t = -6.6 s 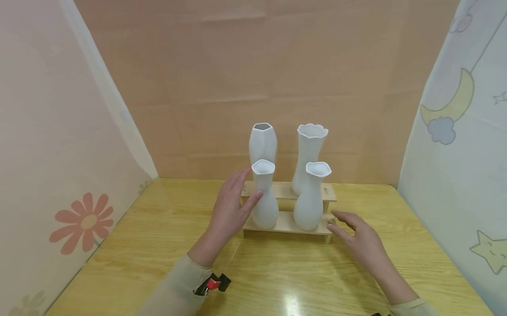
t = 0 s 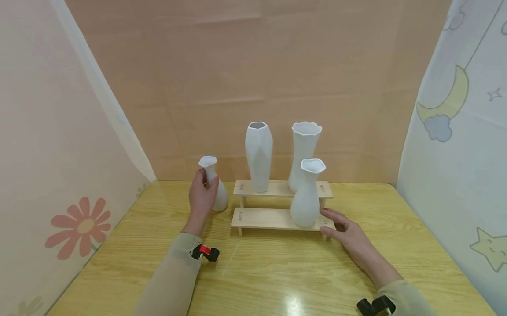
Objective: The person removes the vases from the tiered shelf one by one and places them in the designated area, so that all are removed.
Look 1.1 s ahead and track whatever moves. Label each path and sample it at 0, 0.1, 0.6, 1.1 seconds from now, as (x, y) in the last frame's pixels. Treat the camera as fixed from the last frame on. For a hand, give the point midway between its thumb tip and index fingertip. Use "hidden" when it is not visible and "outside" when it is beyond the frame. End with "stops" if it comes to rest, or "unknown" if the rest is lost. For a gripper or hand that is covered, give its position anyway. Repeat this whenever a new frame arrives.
left hand: (214, 174) (214, 174) (204, 164) (207, 153)

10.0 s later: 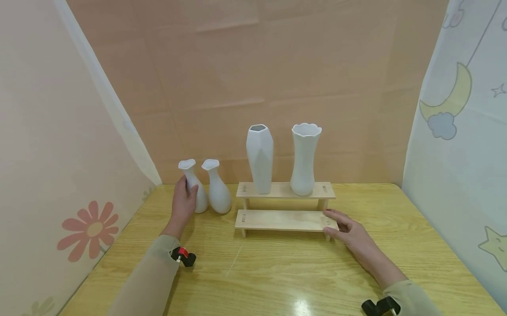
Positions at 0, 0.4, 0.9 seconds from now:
small white bulbous vase with wavy rim: (195, 188) (193, 177) (193, 177)
left hand: (193, 180) (179, 170) (215, 154)

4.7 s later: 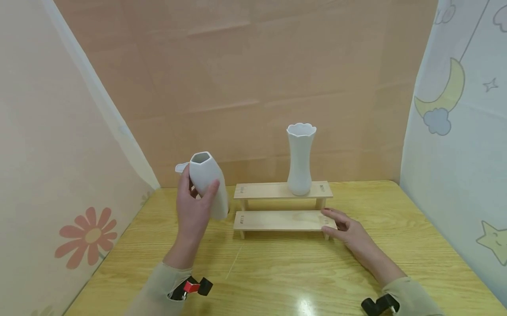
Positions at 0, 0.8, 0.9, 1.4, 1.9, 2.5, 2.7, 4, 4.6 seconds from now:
tall white faceted vase: (210, 186) (207, 198) (207, 199) (210, 202) stops
left hand: (209, 172) (204, 186) (204, 187) (208, 189) (209, 190) (209, 191) (208, 191) (200, 174) (222, 161)

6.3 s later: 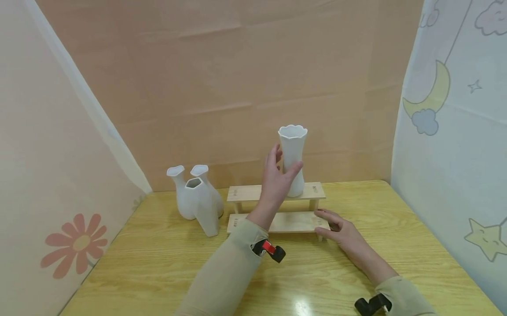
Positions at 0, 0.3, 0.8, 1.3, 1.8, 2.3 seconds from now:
tall white vase with scalloped rim: (293, 162) (293, 161) (293, 162) (294, 162) (288, 163) (269, 167)
left hand: (295, 152) (297, 152) (299, 153) (299, 154) (294, 154) (275, 159)

